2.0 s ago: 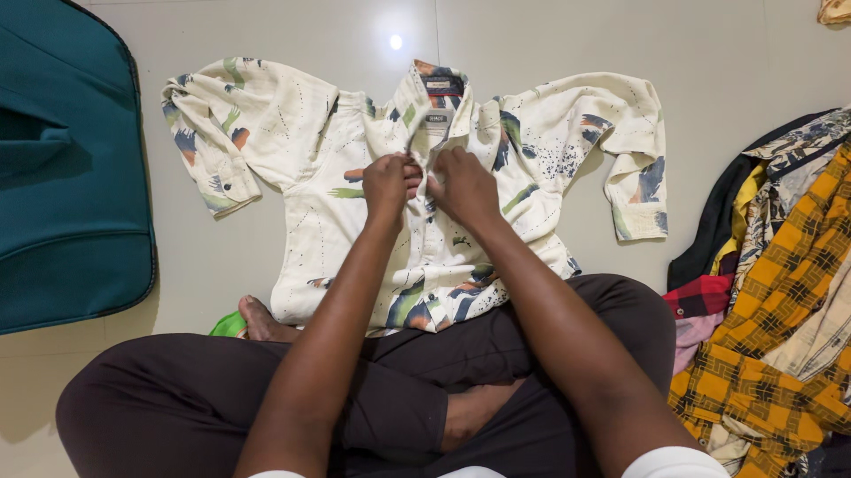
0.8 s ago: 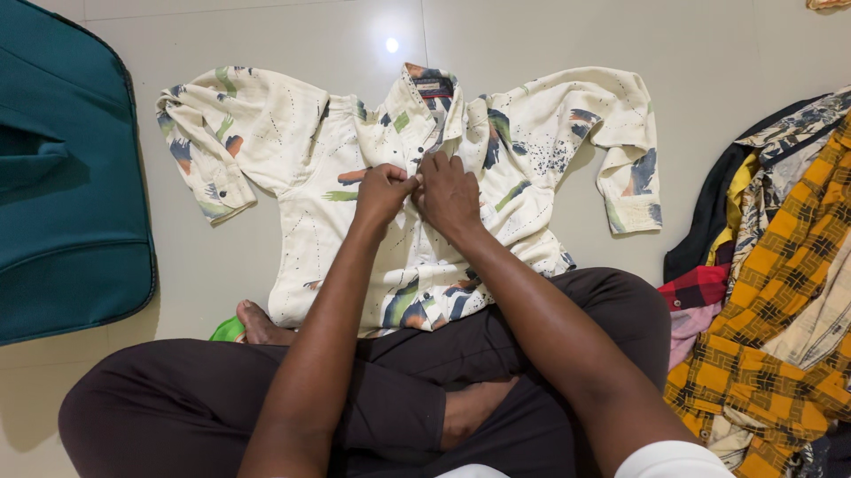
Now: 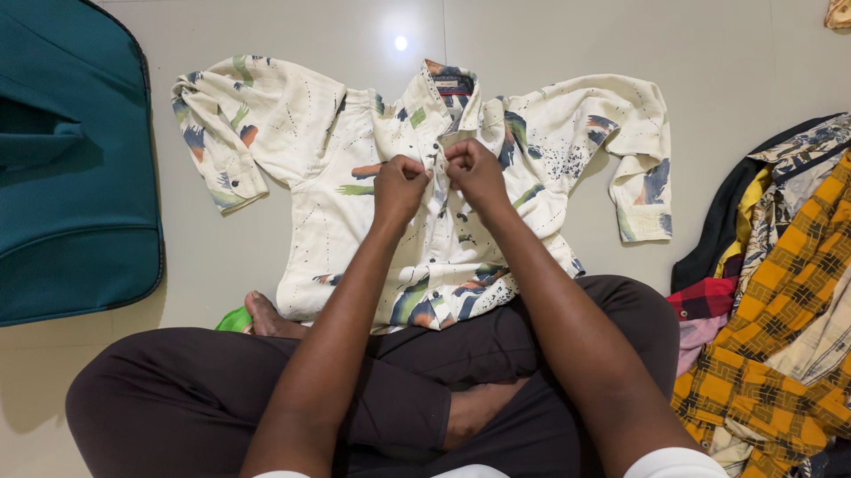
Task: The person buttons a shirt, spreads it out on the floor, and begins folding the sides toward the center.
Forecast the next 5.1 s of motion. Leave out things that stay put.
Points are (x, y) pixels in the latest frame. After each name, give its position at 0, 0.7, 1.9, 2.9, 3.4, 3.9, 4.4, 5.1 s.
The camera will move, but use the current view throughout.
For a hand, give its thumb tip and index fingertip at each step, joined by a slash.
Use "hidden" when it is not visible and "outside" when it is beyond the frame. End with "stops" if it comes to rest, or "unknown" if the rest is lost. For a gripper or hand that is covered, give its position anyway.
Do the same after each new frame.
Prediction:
left hand: (431, 173)/(423, 173) (428, 177)/(424, 175) (420, 163)/(421, 155) (427, 168)/(426, 163) stops
right hand: (447, 168)/(448, 157) (431, 168)/(432, 148) (439, 165)/(440, 164) stops

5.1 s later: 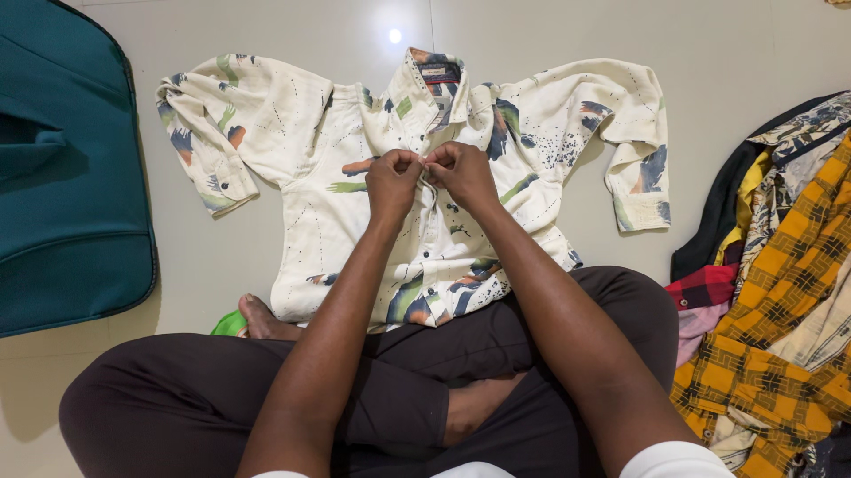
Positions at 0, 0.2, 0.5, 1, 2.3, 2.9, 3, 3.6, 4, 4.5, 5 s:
cream patterned shirt: (425, 206) (426, 206) (425, 206) (425, 205) (414, 175) (430, 127) (433, 144) (433, 205) (427, 237) (323, 433) (405, 197)
left hand: (420, 159)/(419, 160) (420, 159)/(416, 160) (418, 159)/(410, 152) (418, 158)/(413, 150) (360, 107)/(324, 82) (346, 109)/(305, 71) (360, 143)/(321, 106) (343, 311)/(324, 244) (254, 270)/(241, 240) (43, 382)/(14, 353) (284, 109)/(168, 46)
right hand: (428, 165)/(429, 164) (429, 165)/(430, 164) (429, 167)/(431, 159) (428, 166)/(431, 157) (454, 211)/(450, 190) (519, 160)/(514, 153) (508, 178)/(501, 165) (532, 248)/(533, 235) (545, 304)/(547, 281) outside (628, 125)/(618, 117)

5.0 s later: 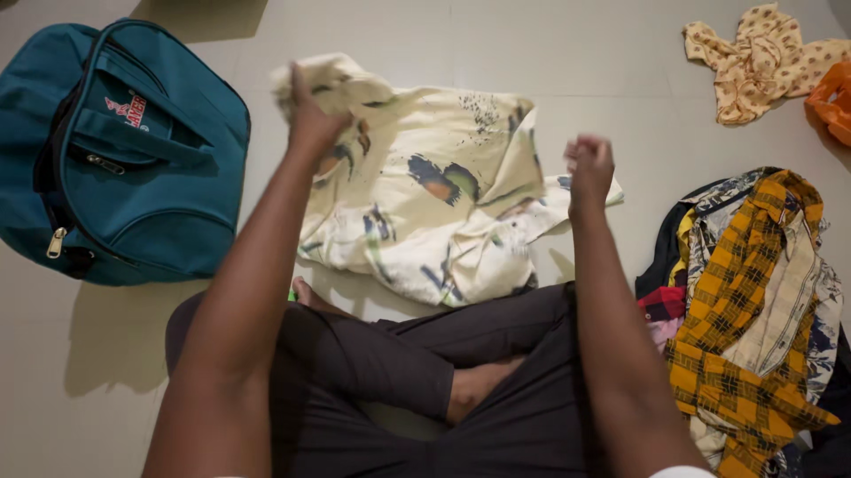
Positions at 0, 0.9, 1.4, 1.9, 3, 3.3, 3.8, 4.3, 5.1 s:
cream patterned shirt: (419, 193) (428, 198) (444, 189) (447, 187) (463, 193) (466, 198) (468, 201) (458, 153) (459, 165)
left hand: (347, 115)/(287, 64) (324, 218)/(309, 225) (345, 224)/(339, 210) (353, 219)/(351, 217) (355, 214)/(347, 223) (326, 247)/(307, 253) (392, 201)/(382, 177) (392, 143)/(382, 111) (421, 278)/(430, 262)
right hand: (575, 152)/(569, 149) (515, 187)/(523, 187) (582, 125)/(582, 124) (562, 193)/(574, 192) (604, 192)/(605, 192) (615, 205)/(628, 202) (508, 185)/(520, 166) (513, 127)/(527, 103) (571, 229)/(597, 242)

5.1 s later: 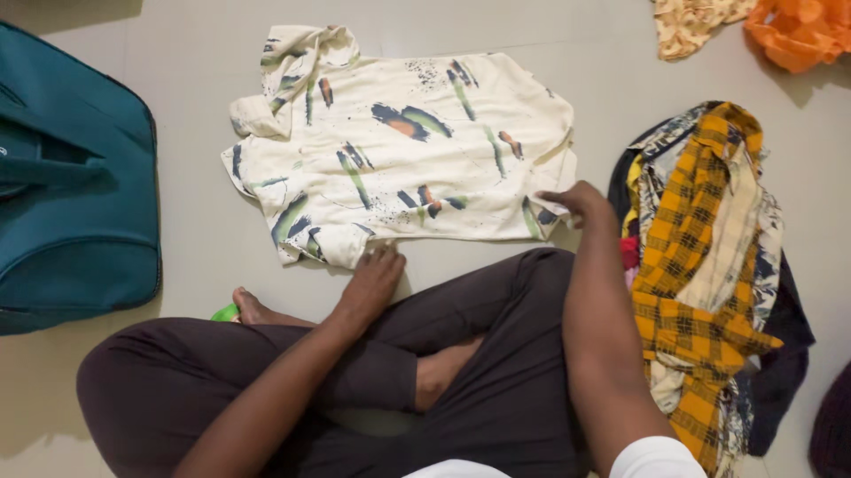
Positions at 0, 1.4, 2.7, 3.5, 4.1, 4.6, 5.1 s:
cream patterned shirt: (410, 153) (413, 169) (393, 171) (413, 187) (415, 165) (425, 177) (414, 181)
left hand: (390, 280)/(398, 262) (314, 295)/(311, 277) (384, 240)/(373, 231) (386, 244)/(377, 229) (385, 241)/(368, 224) (380, 255)/(354, 217) (311, 201)/(285, 175)
right hand: (543, 197)/(573, 205) (587, 193)/(595, 212) (517, 148)/(514, 150) (582, 71)/(585, 59) (518, 198)/(524, 167) (520, 214)/(524, 174) (442, 192)/(455, 162)

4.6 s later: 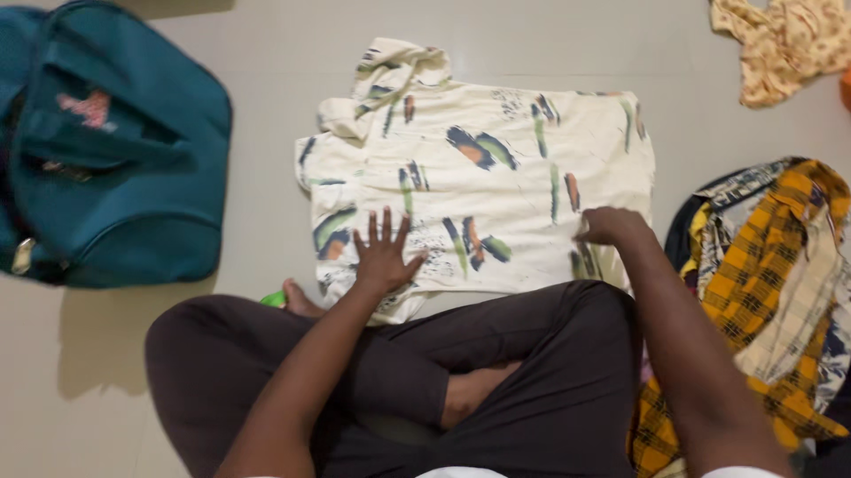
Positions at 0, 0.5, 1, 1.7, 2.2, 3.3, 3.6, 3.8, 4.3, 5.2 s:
cream patterned shirt: (479, 186) (464, 186) (439, 176) (447, 180) (444, 174) (446, 174) (445, 172) (447, 169) (466, 165) (461, 159)
left hand: (425, 257)/(405, 217) (366, 196)/(345, 167) (332, 197)/(307, 166) (519, 163)/(516, 171) (516, 155)/(506, 166) (511, 154)/(504, 166) (511, 154)/(504, 167) (511, 152)/(504, 163) (580, 139)/(571, 136) (581, 104)/(581, 98)
right hand: (569, 235)/(578, 195) (493, 203)/(509, 174) (611, 168)/(632, 165) (529, 175)/(532, 167) (602, 175)/(613, 180) (601, 178)/(607, 172) (591, 170)/(600, 171) (596, 167)/(606, 164) (583, 174)/(591, 176) (581, 168)/(583, 181)

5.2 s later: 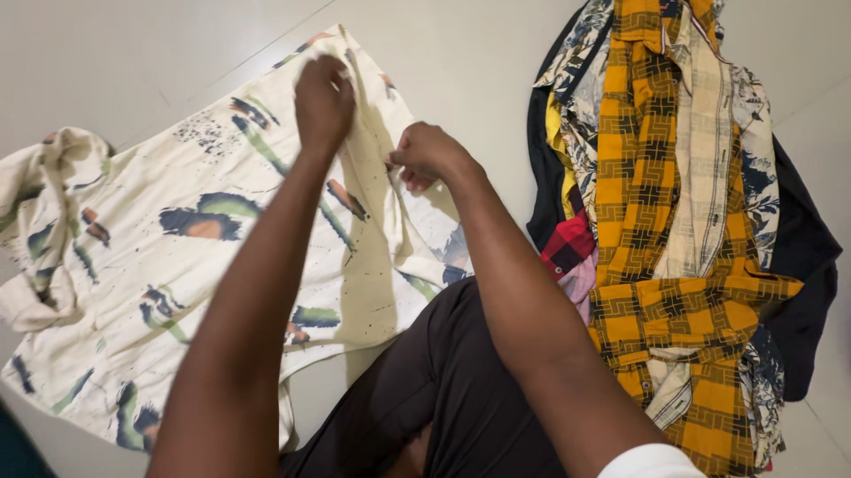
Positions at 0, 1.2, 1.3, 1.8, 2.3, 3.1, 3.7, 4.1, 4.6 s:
cream patterned shirt: (233, 259) (258, 284) (263, 285) (261, 287) (262, 291) (240, 292) (241, 302) (266, 300) (252, 298)
left hand: (344, 78)/(340, 70) (426, 311)/(414, 267) (426, 310)/(415, 268) (422, 310)/(413, 269) (420, 309)/(411, 269) (418, 306)/(405, 263) (421, 326)/(407, 282) (264, 459)/(252, 427) (270, 438)/(221, 416)
right hand: (390, 158)/(404, 169) (408, 141)/(415, 122) (407, 137)/(411, 118) (418, 128)/(403, 109) (430, 121)/(410, 99) (383, 158)/(394, 118) (472, 213)/(480, 206) (488, 202)/(496, 201) (490, 226)/(499, 207)

